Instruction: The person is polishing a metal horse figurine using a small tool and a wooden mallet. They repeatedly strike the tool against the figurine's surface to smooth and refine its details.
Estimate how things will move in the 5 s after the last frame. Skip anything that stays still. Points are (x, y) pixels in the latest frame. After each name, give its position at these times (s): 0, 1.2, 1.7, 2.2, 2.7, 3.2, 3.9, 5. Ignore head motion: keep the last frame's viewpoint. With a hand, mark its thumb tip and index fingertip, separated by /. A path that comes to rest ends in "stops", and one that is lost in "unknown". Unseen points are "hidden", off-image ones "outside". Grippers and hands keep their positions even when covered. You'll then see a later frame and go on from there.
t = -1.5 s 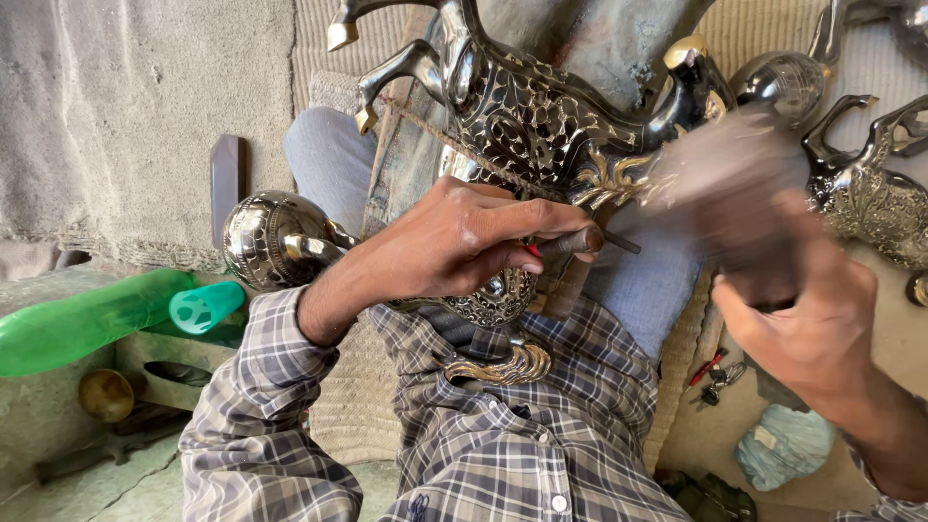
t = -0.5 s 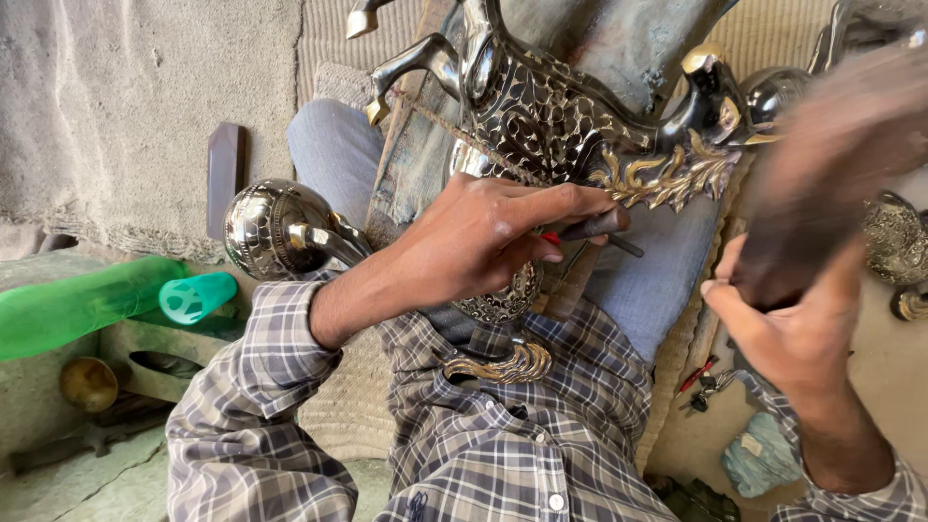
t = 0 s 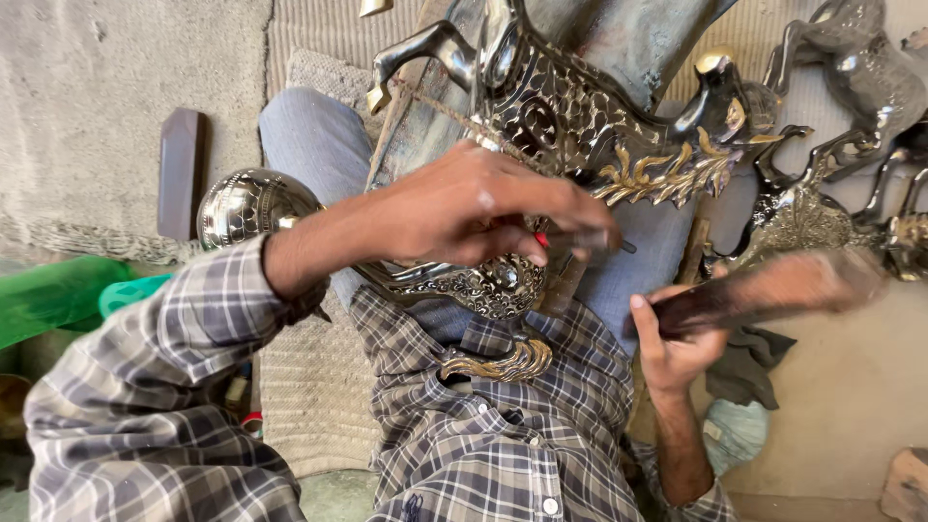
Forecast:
dark wooden mallet: (754, 294) (782, 389) (709, 324) (759, 362) (829, 409) (761, 378) (631, 212) (559, 206)
small metal chisel with red band: (577, 239) (587, 284) (584, 286) (587, 287) (598, 274) (594, 205) (449, 246) hidden
left hand: (550, 252)/(609, 221) (559, 270)/(618, 282) (563, 280)/(623, 288) (554, 271)/(618, 285) (559, 259)/(629, 264) (567, 228)/(616, 210) (472, 251)/(428, 223) (459, 269)/(419, 239)
right hand: (643, 300)/(720, 277) (700, 323)/(757, 333) (721, 319)/(792, 328) (712, 332)/(739, 325) (722, 333)/(762, 337) (662, 307)/(705, 309) (668, 272)/(724, 190) (648, 204)/(531, 180)

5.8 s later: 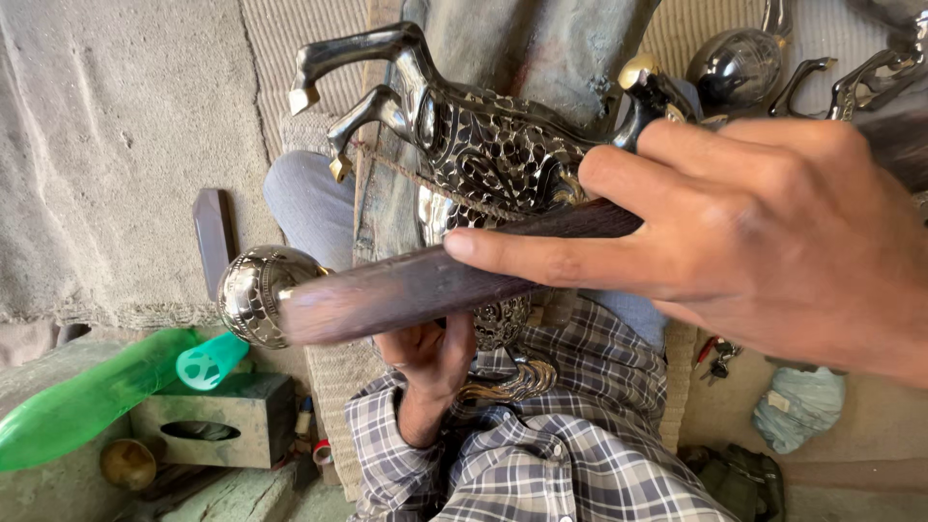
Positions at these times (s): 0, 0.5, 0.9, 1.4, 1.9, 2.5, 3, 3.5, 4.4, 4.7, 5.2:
dark wooden mallet: (522, 249) (494, 265) (507, 260) (479, 237) (502, 189) (484, 252) (380, 216) (457, 239) (475, 217) (513, 249) (554, 199)
left hand: (464, 292)/(398, 291) (470, 301)/(404, 315) (466, 292)/(434, 280) (466, 280)/(444, 267) (460, 272)/(428, 243) (453, 284)/(435, 257) (452, 278)/(435, 256) (452, 279)/(434, 249) (460, 277)/(449, 259) (461, 279)/(446, 260) (454, 256)/(430, 215)
right hand: (613, 219)/(469, 242) (612, 213)/(479, 234) (633, 208)/(491, 218) (638, 221)/(498, 200) (631, 238)/(574, 145) (625, 212)/(508, 220) (598, 204)/(525, 178) (614, 194)/(498, 196) (629, 210)/(520, 185) (627, 200)/(522, 189) (658, 219)/(629, 150)

